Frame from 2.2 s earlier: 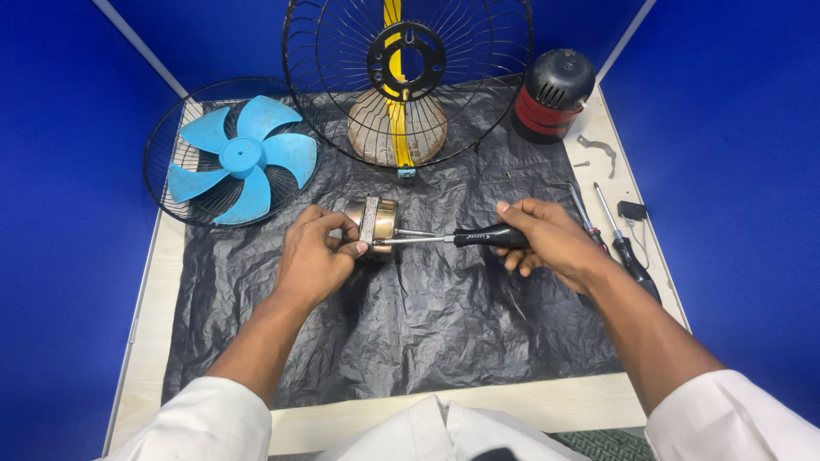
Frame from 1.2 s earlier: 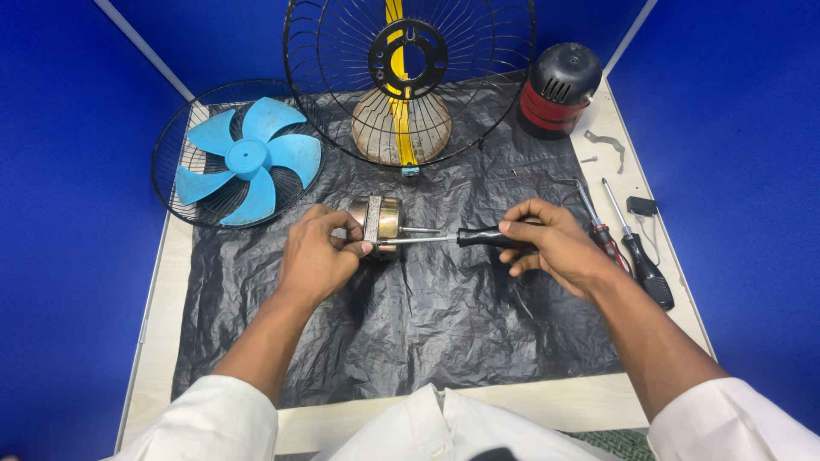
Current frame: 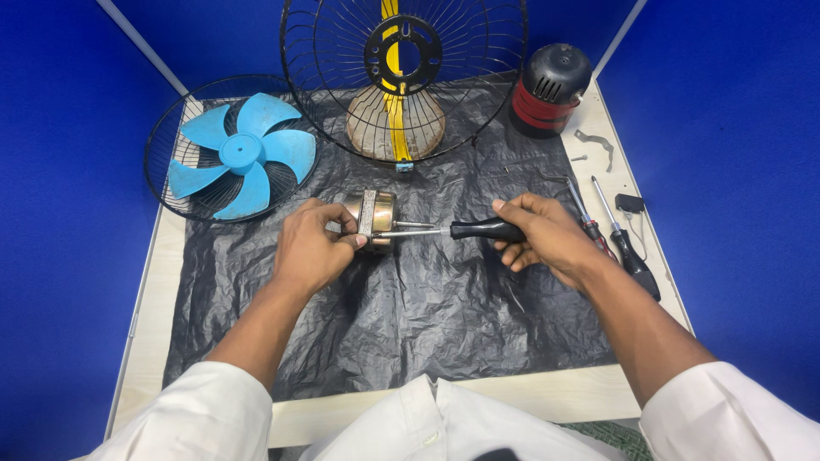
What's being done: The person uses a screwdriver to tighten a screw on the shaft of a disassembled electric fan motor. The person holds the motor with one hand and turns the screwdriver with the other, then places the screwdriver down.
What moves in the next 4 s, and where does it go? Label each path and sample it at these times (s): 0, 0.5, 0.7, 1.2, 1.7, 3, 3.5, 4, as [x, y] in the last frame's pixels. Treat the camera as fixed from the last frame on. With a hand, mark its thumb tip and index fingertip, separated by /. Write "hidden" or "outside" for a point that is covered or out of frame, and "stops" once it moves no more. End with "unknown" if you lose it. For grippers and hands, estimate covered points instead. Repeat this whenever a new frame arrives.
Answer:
right hand: [499, 205]/[502, 223] [499, 216]/[498, 220] [499, 212]/[500, 225] [498, 212]/[502, 224] [497, 220]/[497, 224] [502, 213]/[501, 223] [501, 226]/[497, 224] [500, 217]/[494, 238]

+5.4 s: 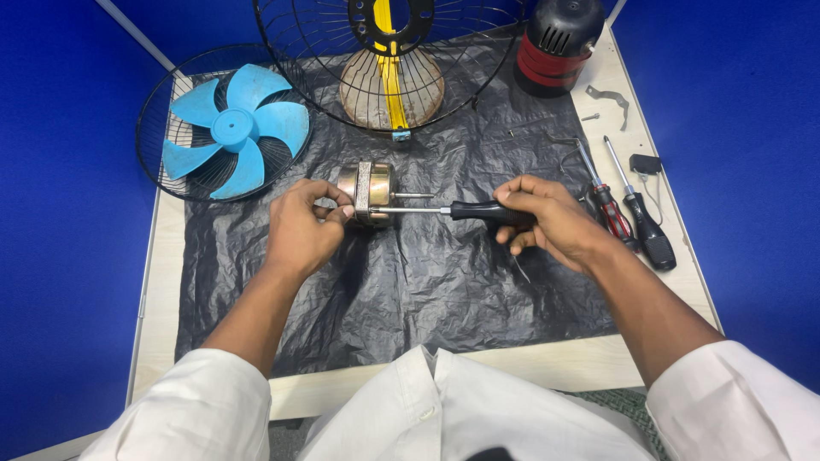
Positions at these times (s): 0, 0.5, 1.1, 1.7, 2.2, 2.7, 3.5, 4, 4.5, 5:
right hand: [505, 194]/[500, 202] [502, 200]/[499, 194] [502, 186]/[501, 206] [503, 197]/[498, 194] [499, 189]/[502, 202] [500, 193]/[497, 205] [501, 190]/[499, 200] [503, 200]/[495, 196] [502, 198]/[495, 192] [504, 196]/[499, 185]

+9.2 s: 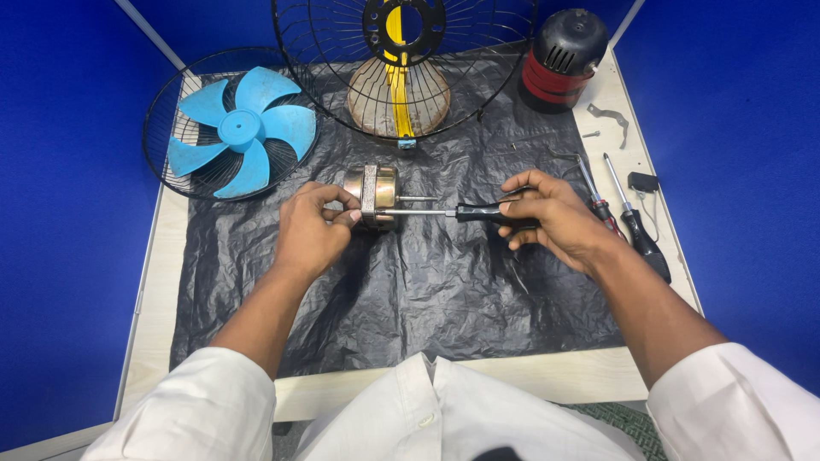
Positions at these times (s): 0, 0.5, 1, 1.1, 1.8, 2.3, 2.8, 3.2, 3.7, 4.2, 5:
left hand: [356, 214]/[353, 208] [355, 212]/[354, 206] [358, 216]/[355, 210] [357, 215]/[354, 209] [356, 213]/[355, 207] [362, 212]/[357, 207] [371, 217]/[359, 208] [375, 215]/[360, 207] [379, 220]/[356, 214] stops
right hand: [506, 201]/[503, 192] [504, 206]/[502, 195] [505, 201]/[503, 198] [504, 200]/[502, 209] [508, 199]/[505, 198] [508, 211]/[505, 200] [504, 236]/[502, 208] [510, 211]/[497, 221] [503, 229]/[500, 213] [504, 241]/[499, 214] [504, 206]/[497, 217]

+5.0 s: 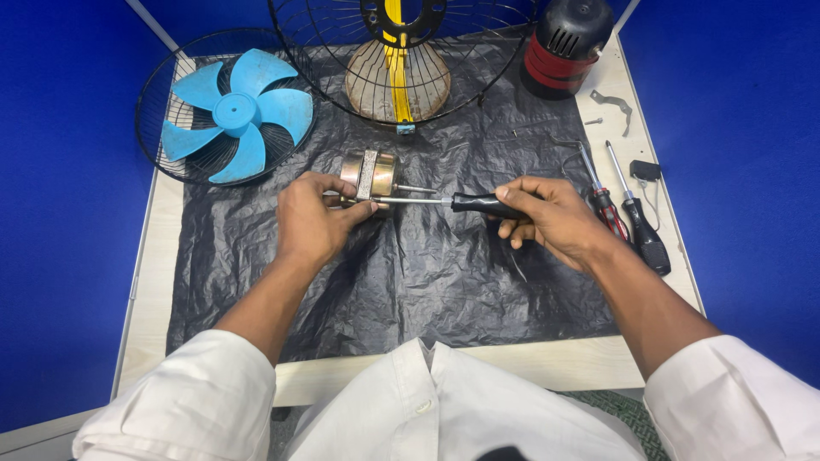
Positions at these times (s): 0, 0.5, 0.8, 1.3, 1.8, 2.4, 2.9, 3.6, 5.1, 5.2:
black-handled screwdriver: [460, 202] [457, 204] [457, 200] [458, 208] [457, 209] [455, 214] [460, 212] [488, 174] [456, 170] [456, 170]
left hand: [373, 208]/[347, 195] [370, 207]/[344, 196] [370, 211]/[348, 200] [370, 211]/[347, 199] [371, 211]/[348, 201] [370, 210]/[347, 199] [374, 213]/[351, 204] [376, 221]/[335, 154] [353, 184]/[344, 171] [354, 185]/[346, 170]
right hand: [503, 193]/[495, 203] [500, 189]/[494, 207] [504, 195]/[501, 186] [502, 197]/[495, 208] [500, 199]/[490, 205] [497, 214]/[488, 214] [506, 199]/[498, 212] [504, 211]/[518, 203] [403, 177]/[404, 183] [401, 183]/[400, 183]

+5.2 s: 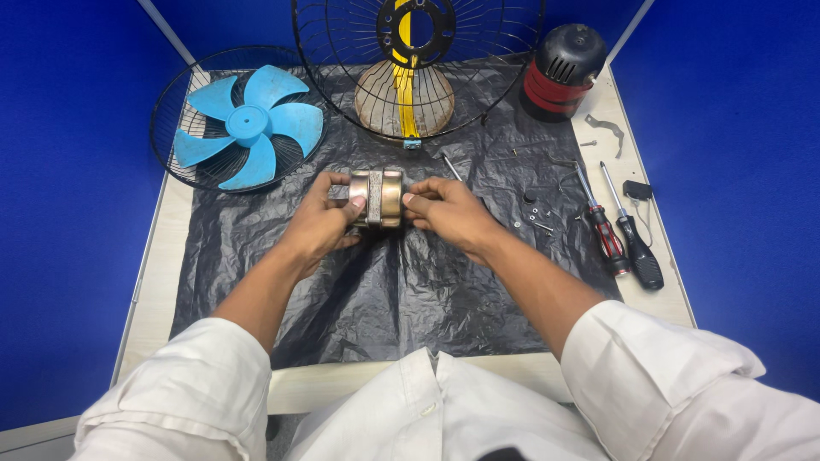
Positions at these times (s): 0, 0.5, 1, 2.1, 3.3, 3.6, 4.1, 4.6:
black-handled screwdriver: [457, 177] [457, 177] [457, 177] [457, 177] [451, 217] stops
left hand: [361, 198]/[354, 183] [379, 222]/[352, 185] [370, 230]/[351, 168] [387, 266]/[333, 200] [382, 278]/[341, 213] stops
right hand: [406, 197]/[405, 198] [402, 212]/[411, 201] [383, 241]/[397, 194] [434, 258]/[422, 215] [451, 272]/[472, 251] [508, 241]/[505, 230] [537, 233]/[536, 217] [546, 231]/[540, 223]

